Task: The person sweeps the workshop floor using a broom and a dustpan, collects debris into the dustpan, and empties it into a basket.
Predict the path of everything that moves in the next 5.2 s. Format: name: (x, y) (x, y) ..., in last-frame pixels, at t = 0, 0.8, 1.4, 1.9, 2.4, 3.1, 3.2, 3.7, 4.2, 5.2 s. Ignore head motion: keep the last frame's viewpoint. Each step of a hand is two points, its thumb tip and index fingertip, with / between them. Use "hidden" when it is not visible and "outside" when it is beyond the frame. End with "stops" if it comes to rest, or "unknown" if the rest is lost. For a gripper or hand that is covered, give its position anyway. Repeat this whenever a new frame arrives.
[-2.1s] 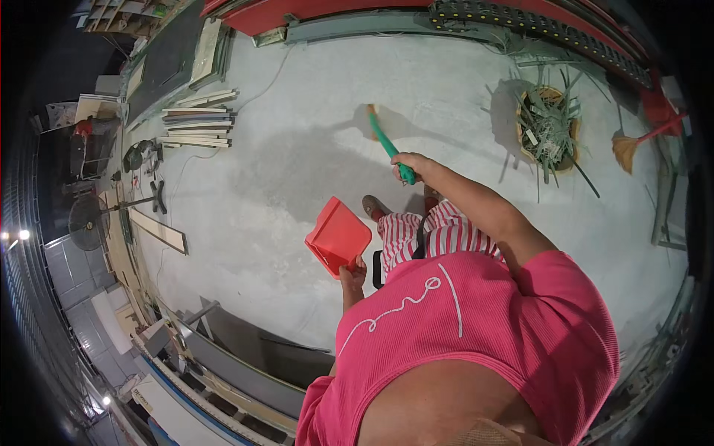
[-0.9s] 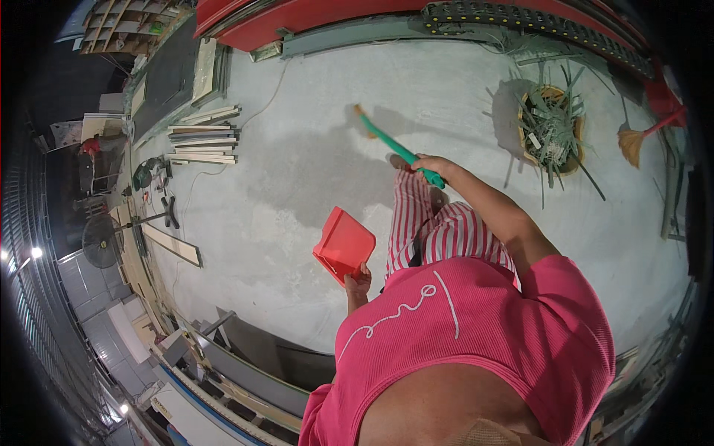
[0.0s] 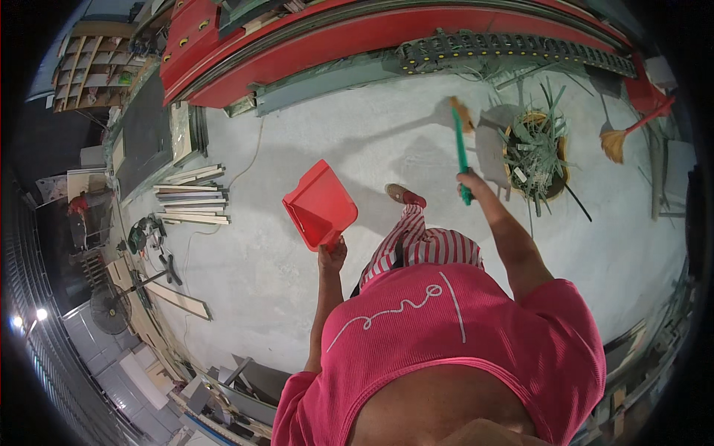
green-handled broom: (461, 146) (448, 117) (333, 142) (352, 110) (294, 104) (266, 140) (263, 129) (293, 174) (319, 156) (390, 150)
red plastic dustpan: (320, 206) (313, 228) (322, 248) (319, 238) (315, 231) (371, 223) (386, 222) (431, 180) (445, 170) (462, 155)
left hand: (322, 238)/(334, 233) (321, 254)/(332, 245) (335, 271)/(344, 261) (336, 262)/(341, 250) (336, 244)/(339, 234) (396, 214)/(392, 204) (408, 209)/(403, 200) (453, 163)/(443, 153) (461, 148)/(454, 140) (467, 128)/(456, 126)
right hand: (457, 177)/(460, 173) (453, 140)/(454, 143) (369, 152)/(371, 151) (365, 129)/(370, 130) (323, 102)/(324, 101) (287, 113)/(287, 116) (281, 113)/(280, 113) (302, 159)/(304, 155) (320, 132)/(321, 126) (365, 120)/(369, 131)

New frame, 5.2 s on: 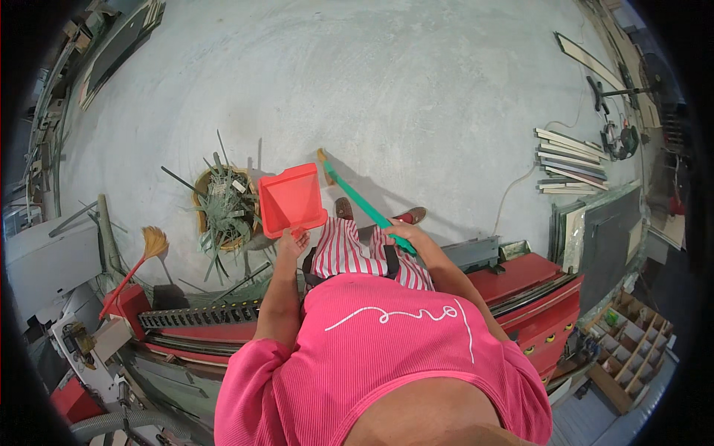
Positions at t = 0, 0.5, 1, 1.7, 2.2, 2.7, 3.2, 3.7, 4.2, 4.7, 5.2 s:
green-handled broom: (361, 202) (447, 173) (464, 217) (509, 243) (538, 202) (534, 189) (564, 178) (567, 134) (577, 121) (555, 117) (555, 143)
red plastic dustpan: (292, 201) (318, 197) (352, 182) (417, 164) (468, 139) (464, 134) (486, 120) (489, 142) (516, 136) (484, 181) (489, 186)
left hand: (289, 228)/(300, 229) (313, 228)/(323, 229) (344, 206)/(354, 210) (399, 183)/(404, 190) (448, 154)/(451, 162) (451, 146)/(456, 156) (472, 139)/(476, 146) (485, 157)/(487, 164) (518, 166)/(522, 168) (491, 210)/(500, 204) (500, 214)/(505, 206)
right hand: (385, 232)/(382, 220) (463, 215)/(465, 200) (490, 256)/(487, 244) (497, 258)/(496, 258) (524, 237)/(525, 231) (532, 217)/(528, 214) (559, 190)/(557, 191) (579, 163)/(573, 159) (573, 130)/(575, 134) (573, 142)/(567, 137) (561, 152)/(561, 154)

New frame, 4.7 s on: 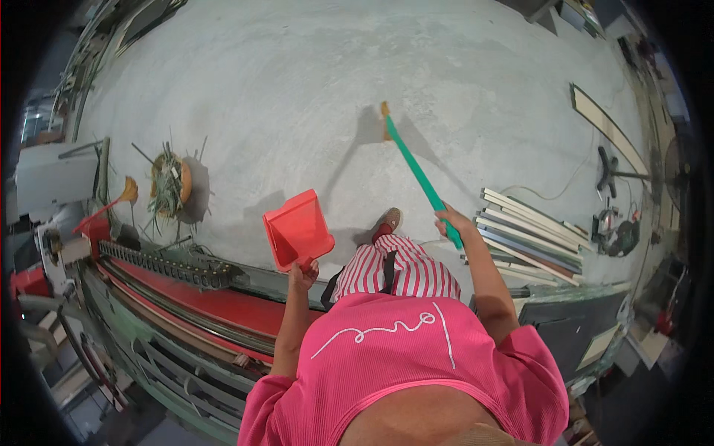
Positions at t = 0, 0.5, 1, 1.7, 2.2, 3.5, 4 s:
green-handled broom: (419, 175) (416, 211) (352, 233) (396, 188) (422, 174) (362, 166) (298, 187)
red plastic dustpan: (298, 231) (305, 237) (270, 252) (290, 256) (292, 239) (256, 232) (234, 185)
left hand: (294, 261)/(309, 259) (309, 269)/(320, 264) (285, 279)/(297, 273) (301, 281)/(311, 273) (302, 268)/(313, 261) (269, 260)/(278, 252) (238, 220)/(251, 214)
right hand: (438, 216)/(438, 207) (420, 226)/(424, 228) (388, 252)/(383, 238) (439, 203)/(433, 190) (460, 193)/(454, 178) (393, 191)/(390, 178) (317, 196)/(315, 192)

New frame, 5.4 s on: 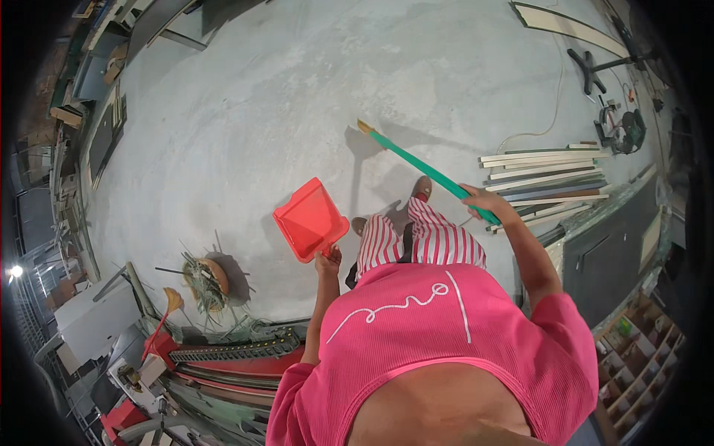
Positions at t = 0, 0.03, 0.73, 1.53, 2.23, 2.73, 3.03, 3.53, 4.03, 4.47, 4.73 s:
green-handled broom: (425, 169) (434, 170) (468, 141) (521, 124) (499, 101) (524, 94) (485, 70) (560, 90) (517, 63) (521, 51) (546, 73)
red plastic dustpan: (310, 221) (313, 219) (348, 170) (347, 152) (358, 109) (355, 106) (384, 96) (409, 75) (410, 105) stops
left hand: (315, 250)/(327, 245) (319, 247)/(330, 242) (349, 206)/(357, 205) (342, 183)/(352, 184) (349, 135)/(360, 137) (347, 131)/(359, 135) (375, 121)/(385, 124) (409, 101)/(415, 104) (417, 130)/(423, 127) (423, 135)/(429, 132) (422, 134)/(428, 131)
right hand: (461, 202)/(454, 188) (473, 207)/(467, 193) (475, 168)/(474, 162) (516, 141)/(515, 144) (510, 139)/(509, 134) (517, 109)/(516, 112) (505, 94)/(499, 94) (561, 110)/(560, 110) (520, 82)/(520, 82) (546, 72)/(540, 73) (558, 96)/(558, 98)

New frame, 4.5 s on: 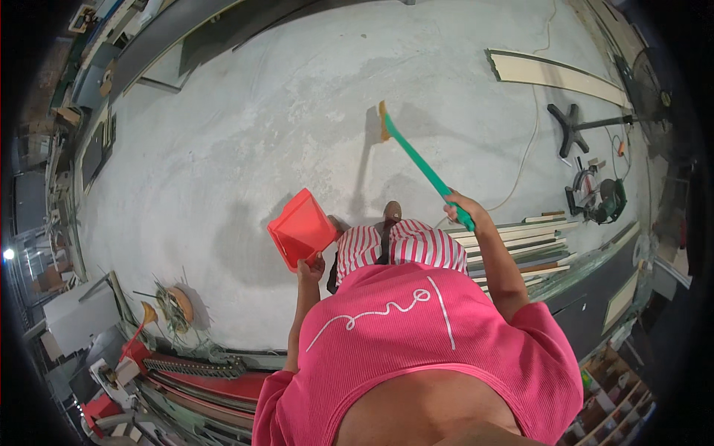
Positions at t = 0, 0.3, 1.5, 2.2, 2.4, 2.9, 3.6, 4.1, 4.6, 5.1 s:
green-handled broom: (424, 167) (465, 184) (512, 167) (438, 115) (439, 106) (533, 133) (475, 82) (546, 94) (511, 76) (500, 49)
red plastic dustpan: (302, 230) (301, 227) (329, 141) (339, 118) (344, 115) (367, 94) (384, 104) (401, 81) (399, 142) (398, 109)
left hand: (304, 257)/(314, 251) (305, 255)/(313, 250) (323, 174)/(330, 175) (329, 145)/(340, 145) (335, 139)/(346, 140) (351, 119)/(364, 123) (378, 123)/(385, 126) (402, 107)/(408, 107) (411, 164)/(416, 158) (413, 132)/(419, 125)
right hand: (450, 197)/(446, 193) (470, 217)/(472, 216) (507, 185)/(507, 187) (452, 140)/(450, 139) (464, 137)/(457, 137) (527, 149)/(527, 151) (494, 106)/(486, 106) (550, 112)/(549, 114) (517, 94)/(517, 95) (529, 69)/(524, 69)

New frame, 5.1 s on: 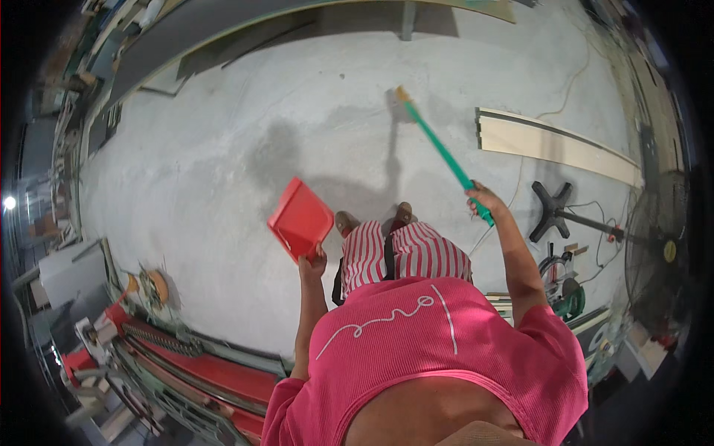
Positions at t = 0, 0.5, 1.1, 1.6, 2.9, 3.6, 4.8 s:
green-handled broom: (445, 155) (405, 148) (365, 176) (350, 196) (311, 257) (346, 278) (289, 314)
red plastic dustpan: (300, 221) (296, 262) (263, 266) (254, 284) (257, 301) (241, 320) (214, 315)
left hand: (307, 247)/(316, 239) (306, 286)/(315, 278) (278, 289)/(282, 280) (266, 307)/(271, 299) (263, 317)/(268, 312) (247, 332)/(252, 328) (220, 333)/(225, 330)
right hand: (470, 193)/(472, 184) (406, 173)/(410, 169) (393, 204)/(395, 195) (351, 217)/(355, 216) (321, 274)/(325, 272) (348, 294)/(353, 292) (288, 327)/(294, 325)

